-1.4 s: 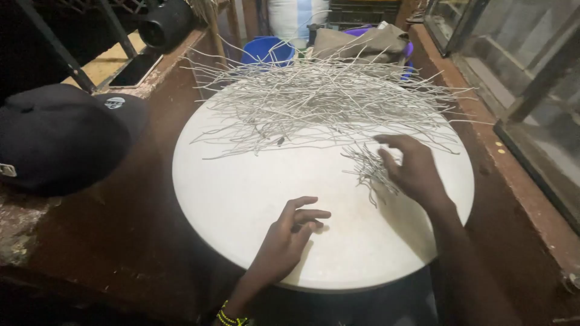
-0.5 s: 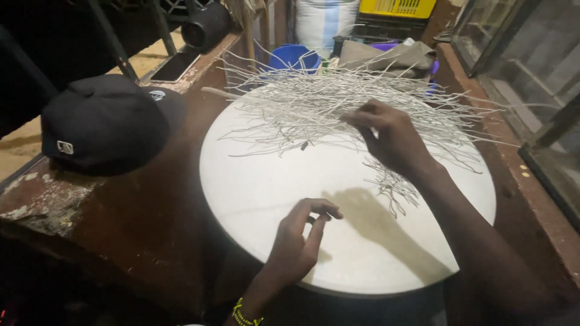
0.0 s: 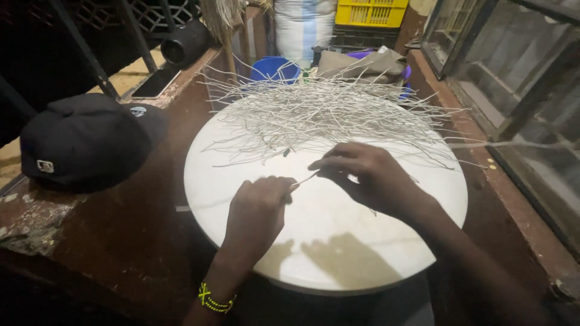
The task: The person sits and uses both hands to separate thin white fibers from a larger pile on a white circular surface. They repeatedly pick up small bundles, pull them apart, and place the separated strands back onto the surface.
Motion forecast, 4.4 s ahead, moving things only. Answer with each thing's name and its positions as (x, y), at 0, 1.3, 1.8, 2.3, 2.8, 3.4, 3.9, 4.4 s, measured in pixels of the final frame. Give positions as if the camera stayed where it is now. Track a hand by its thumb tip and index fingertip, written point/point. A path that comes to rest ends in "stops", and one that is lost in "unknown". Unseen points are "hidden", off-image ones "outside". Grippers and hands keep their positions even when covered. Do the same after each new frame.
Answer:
long thin white strand: (324, 169) (356, 211) (338, 202) (292, 172) (319, 163) (322, 212) (325, 205) (336, 199)
left hand: (292, 190)/(293, 187) (299, 228)/(309, 227) (290, 226)/(297, 236) (275, 191)/(297, 211) (299, 176)/(307, 187) (271, 217)/(285, 218) (264, 211)/(279, 214) (310, 216)/(316, 228)
right hand: (322, 174)/(314, 173) (345, 223)/(342, 220) (326, 212)/(317, 205) (300, 189)/(286, 169) (333, 180)/(318, 166) (322, 208)/(314, 215) (325, 206)/(310, 215) (341, 204)/(326, 204)

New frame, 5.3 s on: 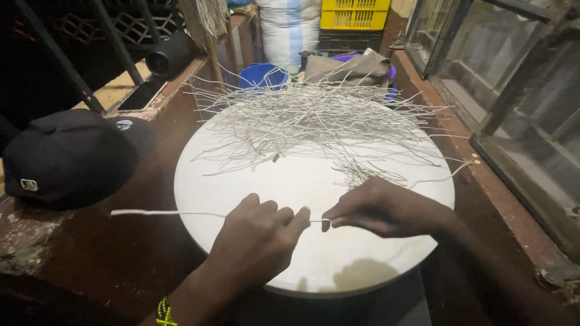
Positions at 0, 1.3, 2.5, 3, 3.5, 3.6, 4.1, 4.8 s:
long thin white strand: (322, 220) (337, 184) (332, 233) (304, 178) (324, 171) (311, 166) (297, 142) (273, 193)
short white strand piece: hidden hidden hidden hidden hidden hidden (236, 199) (307, 187)
left hand: (287, 224)/(302, 213) (321, 193)/(336, 188) (274, 252)/(302, 255) (287, 181)/(307, 195) (319, 174)/(328, 162) (296, 166)/(312, 162) (204, 158)/(228, 143) (275, 171)/(267, 151)
right hand: (335, 230)/(322, 226) (337, 187)/(332, 180) (342, 226)/(341, 233) (327, 171)/(321, 176) (323, 174)/(330, 181) (324, 171)/(315, 164) (257, 193)/(246, 196) (341, 213)/(328, 212)

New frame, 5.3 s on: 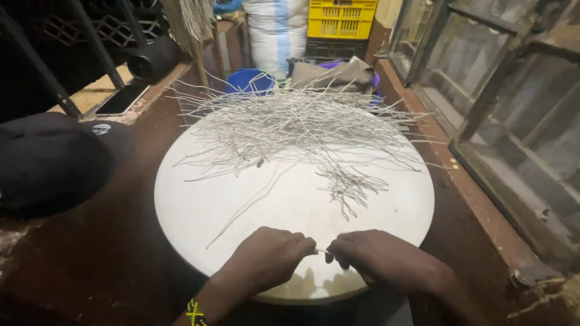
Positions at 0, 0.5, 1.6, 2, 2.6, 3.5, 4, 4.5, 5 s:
short white strand piece: (321, 251) (318, 243) (303, 229) (288, 212) (291, 236) (304, 276) (294, 237) (290, 266) (293, 284)
left hand: (303, 255)/(304, 253) (303, 248)/(305, 253) (292, 240)/(285, 241) (277, 223)/(275, 208) (270, 237)/(272, 237) (290, 275)/(300, 290) (275, 256)/(289, 256) (267, 269)/(268, 273) (257, 273)/(294, 287)
right hand: (343, 263)/(333, 268) (327, 245)/(322, 246) (329, 240)/(308, 234) (321, 225)/(292, 202) (326, 243)/(297, 233) (313, 279)/(320, 292) (333, 254)/(297, 246) (324, 270)/(311, 271) (326, 267)/(291, 292)

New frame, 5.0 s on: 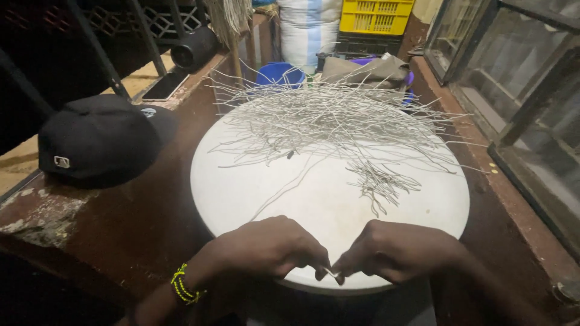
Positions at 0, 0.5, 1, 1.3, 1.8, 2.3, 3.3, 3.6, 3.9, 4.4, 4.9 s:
long thin white strand: (283, 189) (283, 189) (283, 189) (283, 189) (283, 189) (283, 189) (283, 189) (283, 189) (283, 189) (283, 189) (277, 200)
short white strand piece: (331, 273) (333, 273) (328, 239) (337, 203) (330, 221) (324, 214) (308, 197) (302, 196) (337, 236) (388, 183) hidden
left hand: (295, 259)/(330, 275) (313, 270)/(333, 280) (299, 251)/(322, 245) (328, 214)/(337, 216) (300, 242)/(323, 230) (316, 324)/outside (307, 199)/(325, 202) (305, 195)/(316, 200) (337, 209)/(342, 215) (290, 192)/(278, 174) (278, 172)/(275, 170)
right hand: (365, 259)/(329, 280) (380, 267)/(331, 279) (363, 244)/(331, 237) (347, 218)/(342, 199) (361, 238)/(333, 217) (368, 315)/(386, 319) (397, 160)/(385, 155) (377, 159)/(375, 148) (337, 247)/(325, 248) (391, 181)/(390, 177) (389, 180)/(389, 158)

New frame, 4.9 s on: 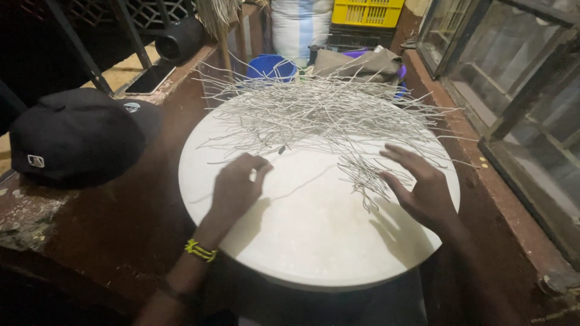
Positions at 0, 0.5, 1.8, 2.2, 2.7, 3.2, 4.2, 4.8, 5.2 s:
long thin white strand: (267, 197) (316, 199) (338, 203) (333, 196) (346, 178) (323, 208) (329, 204) (337, 177) (339, 162)
left hand: (269, 168)/(266, 165) (301, 205)/(299, 204) (296, 214)/(320, 213) (303, 206)/(321, 199) (334, 195)/(335, 180) (281, 232)/(296, 233) (299, 200)/(310, 208) (309, 178)/(327, 178) (313, 178)/(328, 169)
right hand: (382, 175)/(381, 153) (361, 207)/(328, 200) (361, 216)/(344, 215) (371, 223)/(337, 202) (345, 219)/(341, 183) (349, 234)/(328, 222) (357, 203)/(337, 199) (359, 184)/(347, 171) (348, 169)/(340, 156)

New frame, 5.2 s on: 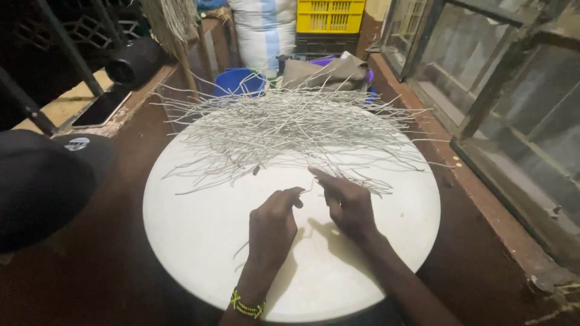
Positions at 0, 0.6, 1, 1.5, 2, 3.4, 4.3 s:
long thin white strand: (311, 186) (311, 191) (307, 206) (288, 177) (292, 178) (304, 195) (308, 192)
left hand: (287, 202)/(302, 190) (306, 199)/(303, 195) (300, 213)/(295, 213) (283, 187)/(284, 179) (292, 189)/(283, 188) (300, 204)/(291, 203) (309, 204)/(301, 201)
right hand: (324, 187)/(314, 175) (331, 199)/(314, 179) (341, 210)/(310, 198) (308, 181)/(287, 173) (298, 175)/(297, 171) (314, 197)/(321, 199) (316, 192)/(315, 190)

